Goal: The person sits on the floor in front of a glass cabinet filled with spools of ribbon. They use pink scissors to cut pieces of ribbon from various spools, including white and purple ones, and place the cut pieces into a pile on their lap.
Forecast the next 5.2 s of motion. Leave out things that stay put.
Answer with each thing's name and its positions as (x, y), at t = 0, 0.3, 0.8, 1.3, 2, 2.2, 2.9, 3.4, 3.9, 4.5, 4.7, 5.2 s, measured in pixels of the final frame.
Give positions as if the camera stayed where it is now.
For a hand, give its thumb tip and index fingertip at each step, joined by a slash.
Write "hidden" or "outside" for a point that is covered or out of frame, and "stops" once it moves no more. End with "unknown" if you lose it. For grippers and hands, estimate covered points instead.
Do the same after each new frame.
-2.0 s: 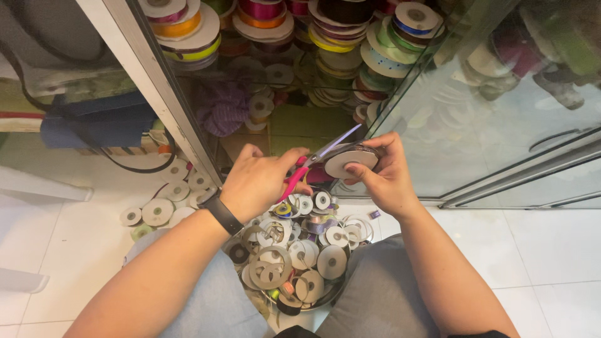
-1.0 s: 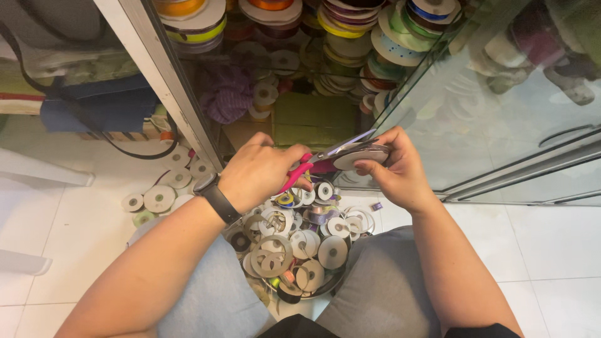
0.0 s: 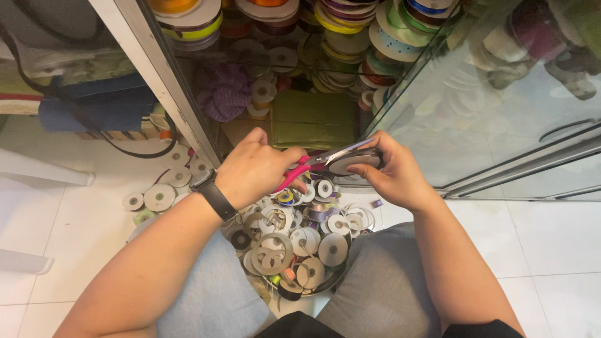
pink-handled scissors: (311, 162) (313, 167) (313, 166) (312, 167) (313, 165) (303, 139) (306, 128) (302, 124) (263, 102) (269, 146) (272, 145) (267, 147)
white spool of dark brown ribbon: (354, 162) (349, 170) (351, 168) (346, 173) (350, 172) (350, 163) (334, 151) (330, 150) (335, 144) (359, 89) (335, 49) outside
left hand: (306, 196)/(295, 163) (312, 199)/(303, 158) (306, 199)/(302, 158) (308, 198)/(306, 151) (306, 194)/(301, 154) (313, 174)/(303, 139) (324, 161)/(319, 135) (319, 153)/(315, 129) (294, 129)/(276, 90) (259, 162)/(260, 135) (261, 162)/(261, 136) (264, 159)/(266, 139)
right hand: (349, 166)/(359, 153) (345, 175)/(352, 162) (344, 178)/(348, 164) (340, 178)/(344, 164) (345, 178)/(346, 161) (346, 168)/(350, 146) (357, 139)/(337, 128) (363, 135)/(332, 128) (343, 145)/(357, 122) (363, 102)/(376, 76) (327, 75)/(353, 33) (250, 2)/outside

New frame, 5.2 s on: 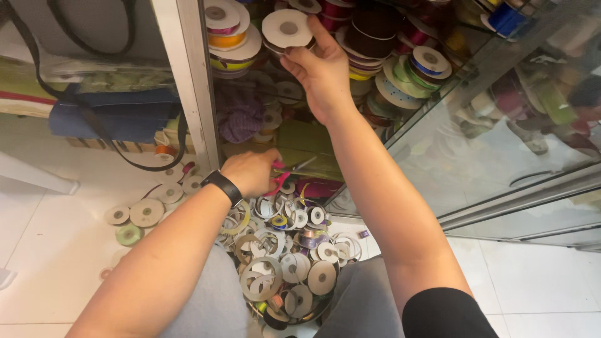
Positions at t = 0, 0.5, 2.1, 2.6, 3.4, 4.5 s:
pink-handled scissors: (286, 170) (301, 135) (299, 138) (299, 138) (307, 138) (316, 225)
white spool of dark brown ribbon: (288, 29) (349, 81) (257, 50) (244, 51) (223, 53) (223, 53)
purple cloth: (240, 116) (240, 116) (240, 116) (240, 116) (240, 116) (303, 128)
left hand: (278, 181)/(280, 163) (284, 135)/(293, 129) unknown
right hand: (292, 48)/(313, 15) (350, 105)/(372, 68) (247, 64)/(259, 33) (254, 86)/(302, 27) (325, 193)/(318, 161) (322, 231)/(315, 230)

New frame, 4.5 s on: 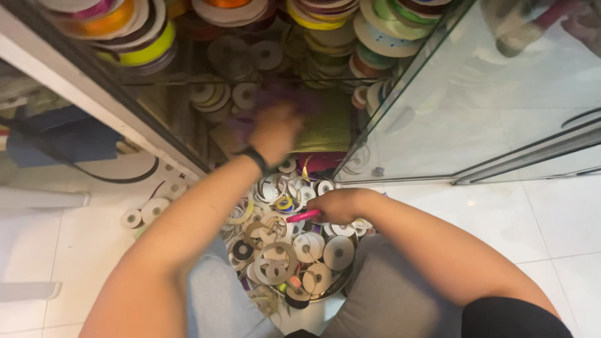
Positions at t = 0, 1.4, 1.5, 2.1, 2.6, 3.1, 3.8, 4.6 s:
pink-handled scissors: (306, 216) (310, 223) (309, 222) (315, 220) (333, 185) (295, 195) (247, 183) (253, 193)
purple cloth: (272, 105) (226, 146) (228, 148) (222, 132) stops
left hand: (298, 125)/(298, 126) (206, 137)/(203, 135) (207, 148)/(206, 147) (227, 140)/(222, 139) (334, 179)/(330, 162) (306, 222)/(302, 164) (226, 191)/(228, 181) (236, 208)/(232, 196)
right hand: (315, 221)/(309, 219) (328, 229)/(322, 232) (327, 229)/(322, 232) (334, 229)/(325, 229) (333, 192)/(329, 186) (304, 203)/(303, 195) (319, 223)/(311, 192) (327, 247)/(329, 245)

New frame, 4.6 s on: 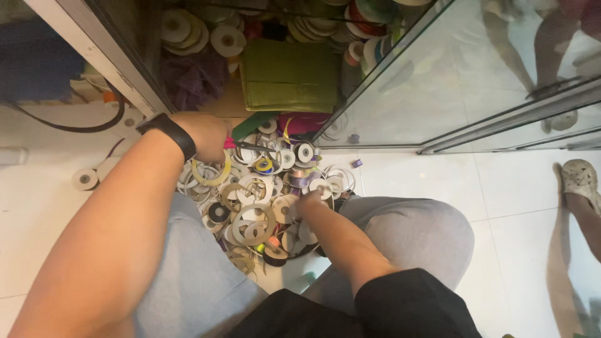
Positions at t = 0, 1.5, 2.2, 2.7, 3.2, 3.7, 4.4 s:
pink-handled scissors: (239, 145) (239, 145) (240, 137) (232, 131) stops
left hand: (220, 161)/(213, 148) (220, 158)/(226, 142) (222, 148)/(225, 137) (218, 147)/(217, 132) (217, 146)/(213, 132) stops
right hand: (304, 208)/(306, 206) (294, 243)/(301, 234) (300, 240)/(301, 231) (297, 172)/(299, 170) (278, 207)/(286, 191) (280, 188)/(278, 178) (270, 176)/(270, 151)

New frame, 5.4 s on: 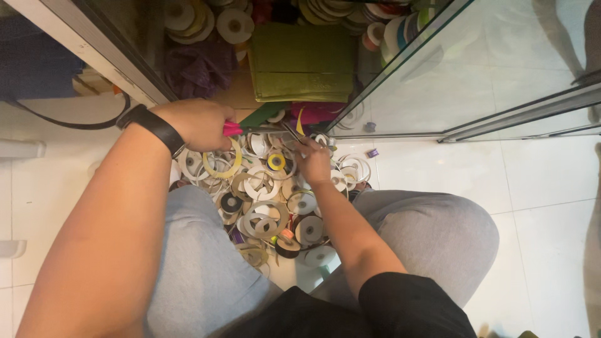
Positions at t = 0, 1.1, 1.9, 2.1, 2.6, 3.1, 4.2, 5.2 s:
pink-handled scissors: (244, 130) (290, 94) (298, 70) (311, 85) (317, 117) (323, 128) (318, 104) (312, 108)
white Rainbow-label spool of green ribbon: (299, 136) (347, 97) (402, 73) (413, 73) (374, 80) (396, 70) (401, 70) (413, 71)
left hand: (227, 146)/(228, 130) (312, 115)/(310, 92) (290, 77)/(287, 76) (307, 92)/(299, 82) (323, 126)/(317, 92) (296, 98)/(281, 37) (284, 87)/(295, 89) (290, 139)/(289, 128)
right hand: (296, 154)/(293, 144) (369, 102)/(401, 89) (417, 65)/(380, 55) (432, 65)/(385, 52) (391, 76)/(361, 62) (412, 68)/(383, 56) (419, 67)/(386, 61) (433, 65)/(396, 48)

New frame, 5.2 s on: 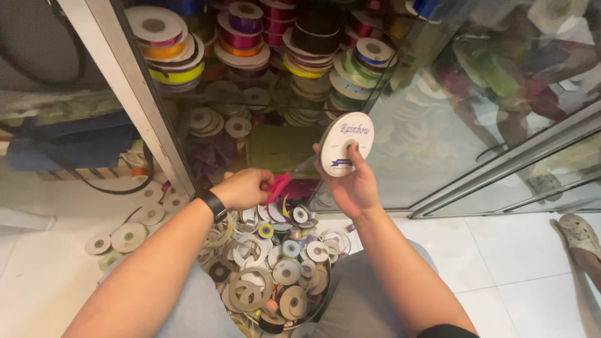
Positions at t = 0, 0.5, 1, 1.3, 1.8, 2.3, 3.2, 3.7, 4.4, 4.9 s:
pink-handled scissors: (290, 176) (293, 160) (291, 154) (294, 156) (295, 159) (288, 157) (282, 158) stops
white Rainbow-label spool of green ribbon: (347, 145) (350, 147) (342, 151) (342, 150) (342, 152) (329, 157) (319, 167) (335, 154) (322, 164) (325, 165)
left hand: (274, 197)/(274, 190) (299, 181)/(276, 173) (297, 178)/(275, 158) (295, 181)/(275, 155) (279, 181)/(271, 174) (274, 177)/(267, 170) (258, 174)/(255, 161) (265, 176)/(257, 170) (256, 173)/(252, 167) (268, 175)/(257, 173)
right hand: (356, 140)/(336, 133) (347, 147)/(336, 140) (339, 153)/(334, 141) (339, 155)/(334, 143) (338, 155)/(333, 141) (321, 159)/(325, 145) (312, 174)/(319, 159) (334, 149)/(337, 144) (320, 166)/(323, 158) (321, 169)/(333, 156)

